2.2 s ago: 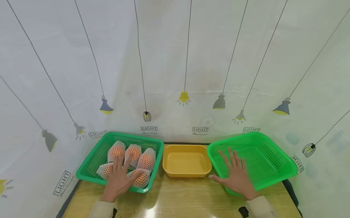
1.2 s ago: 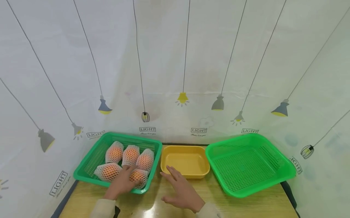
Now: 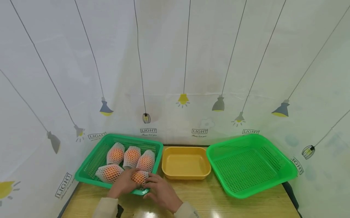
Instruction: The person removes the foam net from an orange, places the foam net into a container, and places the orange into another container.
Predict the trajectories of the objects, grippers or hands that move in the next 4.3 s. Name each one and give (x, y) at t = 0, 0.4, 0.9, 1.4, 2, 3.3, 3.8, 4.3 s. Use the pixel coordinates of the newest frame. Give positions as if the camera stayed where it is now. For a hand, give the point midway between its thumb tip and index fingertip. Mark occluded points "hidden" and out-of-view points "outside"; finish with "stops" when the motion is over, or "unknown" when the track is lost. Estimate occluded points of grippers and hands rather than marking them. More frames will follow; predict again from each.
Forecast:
orange: (139, 178) (139, 176) (137, 168) (138, 164) (145, 164) (180, 194) (181, 200) (181, 202)
white foam net: (140, 178) (140, 176) (139, 168) (139, 163) (146, 163) (180, 195) (181, 201) (181, 203)
left hand: (144, 174) (144, 172) (141, 162) (141, 158) (148, 157) (179, 185) (179, 190) (182, 191)
right hand: (146, 188) (146, 188) (146, 187) (146, 187) (158, 177) (185, 184) (185, 190) (185, 188)

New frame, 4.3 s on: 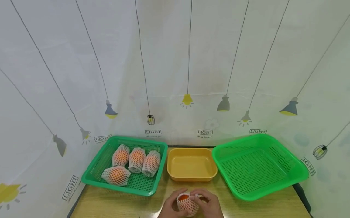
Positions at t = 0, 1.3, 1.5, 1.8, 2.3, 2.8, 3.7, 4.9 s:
right hand: (191, 190) (189, 193) (191, 193) (191, 192) (189, 196) (190, 193) (190, 191) (192, 200)

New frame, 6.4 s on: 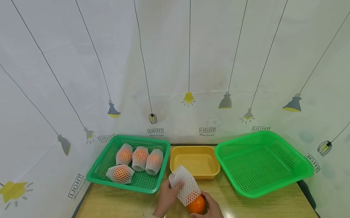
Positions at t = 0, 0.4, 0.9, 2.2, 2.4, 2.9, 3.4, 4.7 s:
orange: (196, 203) (196, 203) (195, 203) (195, 202) (195, 202) (196, 202) (197, 199) (226, 154)
white foam net: (184, 185) (182, 174) (182, 160) (183, 164) (185, 167) (186, 167) (180, 162) (180, 162)
left hand: (183, 176) (181, 163) (179, 152) (181, 154) (183, 152) (184, 156) (189, 152) (236, 187)
right hand: (193, 196) (193, 197) (193, 196) (193, 195) (193, 195) (193, 195) (195, 192) (222, 150)

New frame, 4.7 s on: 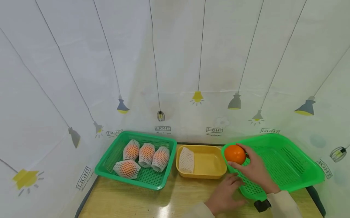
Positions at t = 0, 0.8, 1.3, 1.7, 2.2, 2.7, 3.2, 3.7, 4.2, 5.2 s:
left hand: (243, 188) (250, 192) (250, 192) (251, 192) (251, 192) (251, 191) (250, 191) (231, 177) (201, 161) (170, 144)
right hand: (230, 151) (234, 150) (234, 156) (230, 156) (232, 155) (235, 150) (239, 146) (236, 147) (224, 154) (180, 176)

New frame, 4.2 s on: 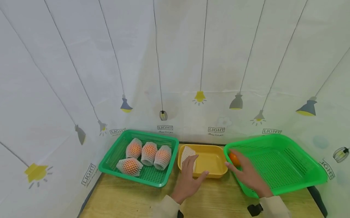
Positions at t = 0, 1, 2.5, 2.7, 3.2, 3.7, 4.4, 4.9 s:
orange: (162, 157) (162, 157) (163, 158) (163, 158) (163, 150) (168, 145) (177, 151) (191, 172)
white foam net: (162, 157) (162, 157) (164, 159) (164, 158) (163, 152) (168, 146) (178, 150) (192, 172)
left hand: (202, 159) (171, 143) (169, 154) (168, 154) (168, 147) (171, 141) (178, 147) (192, 167)
right hand: (225, 153) (181, 174) (158, 182) (158, 182) (158, 182) (158, 182) (176, 173) (205, 169)

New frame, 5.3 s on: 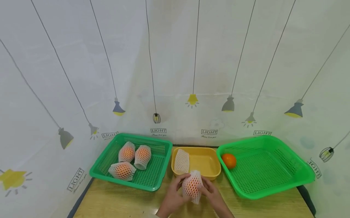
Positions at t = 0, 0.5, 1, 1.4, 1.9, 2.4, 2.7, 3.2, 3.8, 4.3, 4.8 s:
orange: (192, 186) (194, 192) (193, 196) (193, 197) (194, 201) (194, 202) (194, 202) (195, 201) (194, 201) (195, 203) (195, 204)
white foam net: (193, 186) (194, 192) (193, 196) (193, 198) (194, 199) (194, 199) (194, 200) stops
left hand: (192, 181) (192, 182) (192, 186) (193, 188) (193, 191) (192, 191) (191, 189) (193, 189) (196, 190) stops
right hand: (198, 176) (194, 183) (193, 188) (195, 187) (196, 190) (196, 190) (197, 190) (194, 187) (195, 191) (194, 189) (197, 189)

